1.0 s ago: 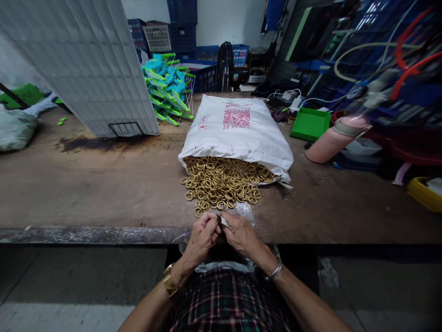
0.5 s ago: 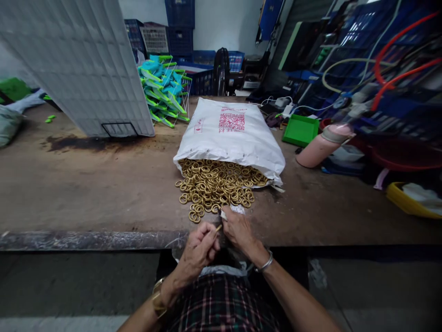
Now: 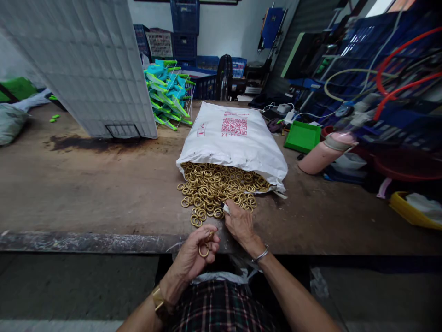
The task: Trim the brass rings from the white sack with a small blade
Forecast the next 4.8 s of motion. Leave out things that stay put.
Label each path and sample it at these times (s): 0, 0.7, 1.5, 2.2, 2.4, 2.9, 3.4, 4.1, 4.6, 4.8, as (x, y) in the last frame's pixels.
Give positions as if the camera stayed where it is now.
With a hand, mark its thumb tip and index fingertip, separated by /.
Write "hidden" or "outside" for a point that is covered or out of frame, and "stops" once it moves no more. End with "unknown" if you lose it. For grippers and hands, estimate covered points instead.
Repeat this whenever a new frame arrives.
small blade with white-wrapped handle: (226, 209) (232, 218) (225, 221) (222, 229) (218, 231) (224, 217) (221, 212) (226, 213) (224, 221) (222, 222)
brass ring: hidden (217, 222) (214, 226) (216, 227) (213, 229) (215, 232) (201, 248) hidden hidden hidden
brass ring: hidden hidden hidden hidden hidden hidden hidden (219, 216) (212, 222) (212, 223)
left hand: (210, 229)/(214, 229) (213, 221)/(210, 223) (217, 227)/(216, 233) (215, 225)/(214, 231) (215, 227)/(214, 231) (215, 233)/(214, 241) (208, 231)/(209, 229) (210, 223)/(208, 221) (213, 223)/(214, 229) (214, 227)/(216, 229)
right hand: (229, 211)/(225, 208) (220, 217)/(220, 220) (217, 221)/(220, 228) (221, 231)/(217, 235) (221, 236)/(215, 236) (227, 222)/(223, 221) (220, 213)/(221, 211) (225, 214)/(223, 212) (217, 217)/(214, 218) (214, 219)/(215, 228)

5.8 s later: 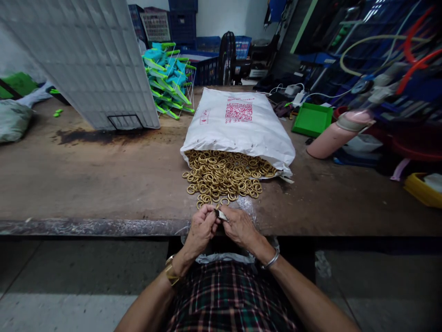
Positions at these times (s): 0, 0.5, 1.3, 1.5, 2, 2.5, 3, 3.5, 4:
small blade with white-wrapped handle: (221, 215) (221, 215) (227, 200) (228, 201) (229, 210) (228, 207) (222, 216) (225, 204) (218, 199)
brass ring: (215, 213) (215, 214) (211, 226) (207, 228) hidden hidden hidden hidden hidden
brass ring: hidden hidden hidden hidden (218, 210) (217, 213) (216, 213) (217, 218) (200, 229)
left hand: (219, 210)/(218, 212) (218, 209)/(216, 215) (214, 214)/(214, 218) (212, 212)/(211, 217) (215, 209)/(215, 213) (218, 213)/(218, 219) (217, 211)/(216, 216) (215, 218)/(216, 225) (206, 216)/(208, 217)
right hand: (227, 220)/(220, 218) (227, 218)/(220, 216) (226, 202)/(228, 198) (230, 203)/(228, 200) (221, 207)/(221, 209) (220, 206)/(223, 214) (225, 219)/(219, 220) (228, 208)/(223, 206) (221, 200)/(217, 200)

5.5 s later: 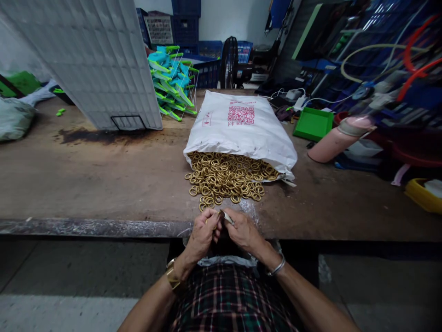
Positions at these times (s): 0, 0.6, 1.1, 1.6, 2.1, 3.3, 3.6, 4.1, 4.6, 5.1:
small blade with white-wrapped handle: (227, 218) (225, 216) (223, 218) (224, 220) (218, 202) (233, 206) (231, 208) (226, 216) (228, 205) (225, 207)
right hand: (226, 220)/(224, 225) (227, 220)/(222, 222) (227, 223)/(221, 225) (228, 223)/(221, 223) (219, 203)/(219, 200) (223, 204)/(228, 213) (223, 206)/(224, 213) (228, 220)/(222, 220) (231, 209)/(227, 209) (224, 208)/(220, 208)

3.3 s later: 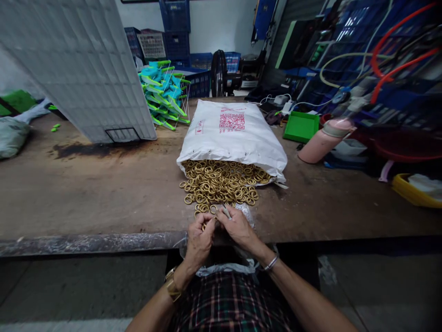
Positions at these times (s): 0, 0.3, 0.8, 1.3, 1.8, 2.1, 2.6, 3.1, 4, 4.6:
small blade with white-wrapped handle: (227, 213) (225, 214) (221, 223) (223, 212) (220, 214) (215, 226) (219, 214) (217, 205) (225, 226) (238, 216)
brass ring: (215, 218) (215, 218) (215, 220) (217, 224) (207, 222) (207, 225) (212, 234) (202, 237) hidden hidden
brass ring: (213, 209) (213, 209) (213, 209) (213, 209) (213, 209) (213, 209) (213, 209) (214, 208) (217, 232) (228, 221)
left hand: (216, 218)/(216, 223) (215, 218)/(216, 226) (215, 218)/(215, 226) (214, 226)/(214, 233) (204, 223)/(208, 228) (204, 223)/(208, 230) (210, 234)/(212, 243) (202, 229)/(204, 228) (217, 229)/(219, 238) (232, 219)/(230, 226)
right hand: (217, 211)/(223, 220) (217, 213)/(218, 221) (224, 227)/(218, 228) (226, 216)/(223, 215) (219, 215)/(215, 216) (219, 231)/(212, 229) (224, 221)/(219, 216) (219, 209)/(218, 207) (223, 229)/(218, 229) (227, 217)/(227, 220)

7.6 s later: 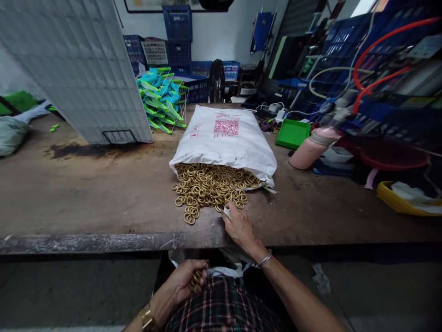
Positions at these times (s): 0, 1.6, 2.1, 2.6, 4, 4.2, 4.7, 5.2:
small blade with white-wrapped handle: (227, 212) (218, 215) (218, 215) (232, 209) (224, 218) (216, 227) (214, 228) (221, 217)
brass ring: hidden hidden hidden (221, 211) (211, 225) (210, 225) (209, 225) (215, 227)
right hand: (226, 213)/(225, 210) (224, 220)/(218, 213) (224, 219)/(218, 213) (221, 212)/(223, 214) (217, 220)/(218, 228) (217, 230)/(214, 235) (217, 233)/(212, 234) (225, 222)/(221, 220)

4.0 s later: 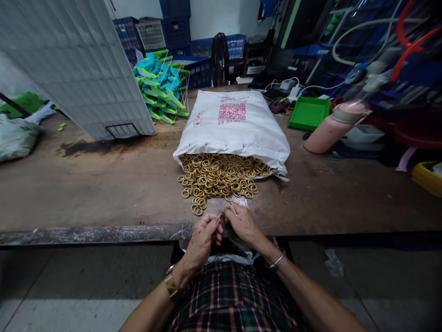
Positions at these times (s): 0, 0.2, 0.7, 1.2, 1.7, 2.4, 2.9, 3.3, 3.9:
small blade with white-wrapped handle: (233, 208) (224, 218) (222, 218) (229, 207) (222, 222) (221, 224) (229, 203) (229, 203) (225, 210)
brass ring: (219, 217) (218, 216) (216, 216) (222, 219) (215, 221) (214, 223) (210, 225) (204, 238) hidden
left hand: (218, 217)/(219, 224) (217, 216)/(217, 223) (218, 216)/(216, 223) (221, 225)/(223, 233) (215, 219)/(215, 227) (213, 223)/(214, 231) (210, 222)/(211, 225) (205, 218)/(205, 229) (214, 218)/(215, 223)
right hand: (225, 211)/(226, 219) (225, 221)/(223, 225) (226, 223)/(220, 225) (234, 212)/(229, 210) (226, 226)/(219, 225) (226, 228)/(219, 226) (232, 204)/(230, 201) (236, 206)/(232, 203) (215, 212)/(220, 222)

